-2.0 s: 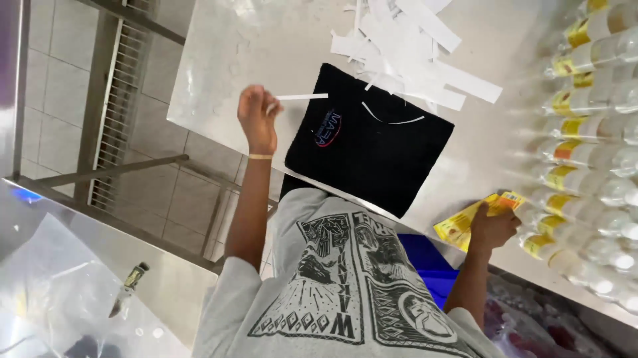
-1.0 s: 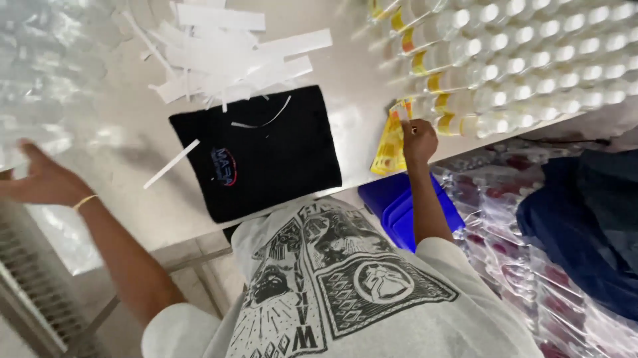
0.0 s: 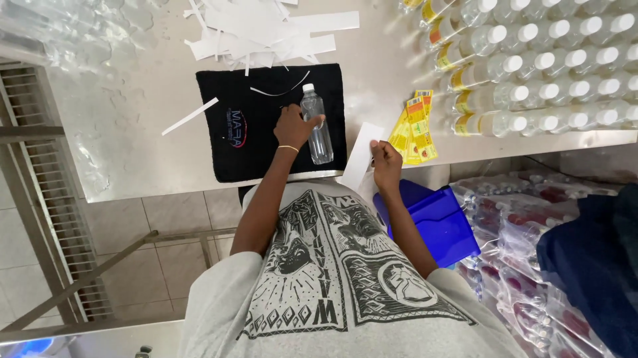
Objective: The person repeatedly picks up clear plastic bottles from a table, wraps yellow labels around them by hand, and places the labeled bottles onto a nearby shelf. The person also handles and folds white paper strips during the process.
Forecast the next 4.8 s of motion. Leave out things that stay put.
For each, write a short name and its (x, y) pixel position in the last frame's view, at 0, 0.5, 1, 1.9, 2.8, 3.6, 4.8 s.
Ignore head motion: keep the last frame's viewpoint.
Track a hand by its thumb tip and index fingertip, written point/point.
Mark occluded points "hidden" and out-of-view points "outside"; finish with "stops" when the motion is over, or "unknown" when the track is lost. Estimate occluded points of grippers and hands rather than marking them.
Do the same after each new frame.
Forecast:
clear plastic bottle with white cap: (316, 124) (244, 135) (268, 127) (309, 125) stops
yellow label with white back: (362, 156) (345, 144) (355, 156) (349, 153) (274, 136) (223, 170) (217, 168)
left hand: (322, 116)/(299, 110) (234, 131)/(221, 130) (283, 118)/(258, 117) (258, 201)/(252, 195) (288, 159)/(292, 160) (261, 201)/(259, 192) (218, 194)/(223, 188)
right hand: (375, 140)/(370, 147) (355, 129)/(353, 138) (367, 141)/(363, 147) (361, 134)/(358, 135) (321, 164)/(332, 144) (260, 211)/(260, 190) (281, 25)/(292, 24)

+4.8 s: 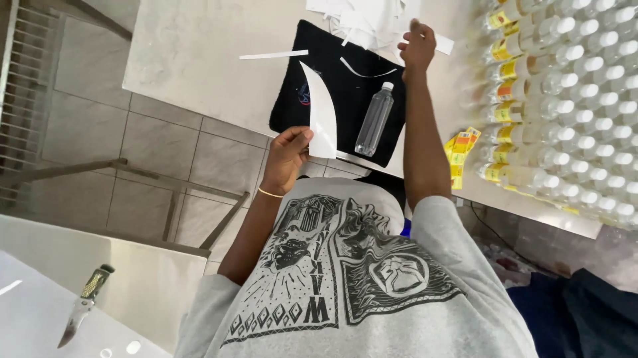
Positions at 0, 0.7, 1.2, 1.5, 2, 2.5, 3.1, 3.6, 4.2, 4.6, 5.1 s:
yellow label with white back: (320, 112) (439, 126) (432, 141) (449, 165) (433, 146) (389, 132) (372, 137) (369, 140) (368, 141) (364, 137) (361, 136)
left hand: (310, 136)/(312, 134) (421, 139)/(427, 124) (405, 116)/(406, 113) (355, 18)/(355, 22) (432, 132)/(433, 132) (376, 135)/(373, 136) (360, 140)/(357, 143) (357, 141)/(353, 144) (355, 143)/(351, 145) (352, 142)/(350, 144) (356, 137)/(350, 140)
right hand: (415, 26)/(415, 31) (418, 138)/(413, 143) (418, 163)/(418, 162) (439, 171)/(431, 176) (425, 159)/(418, 163) (410, 151)/(408, 148) (392, 146)/(389, 147) (390, 146)/(387, 147) (387, 148)/(385, 148) (393, 140)/(389, 140) (384, 109)/(396, 104)

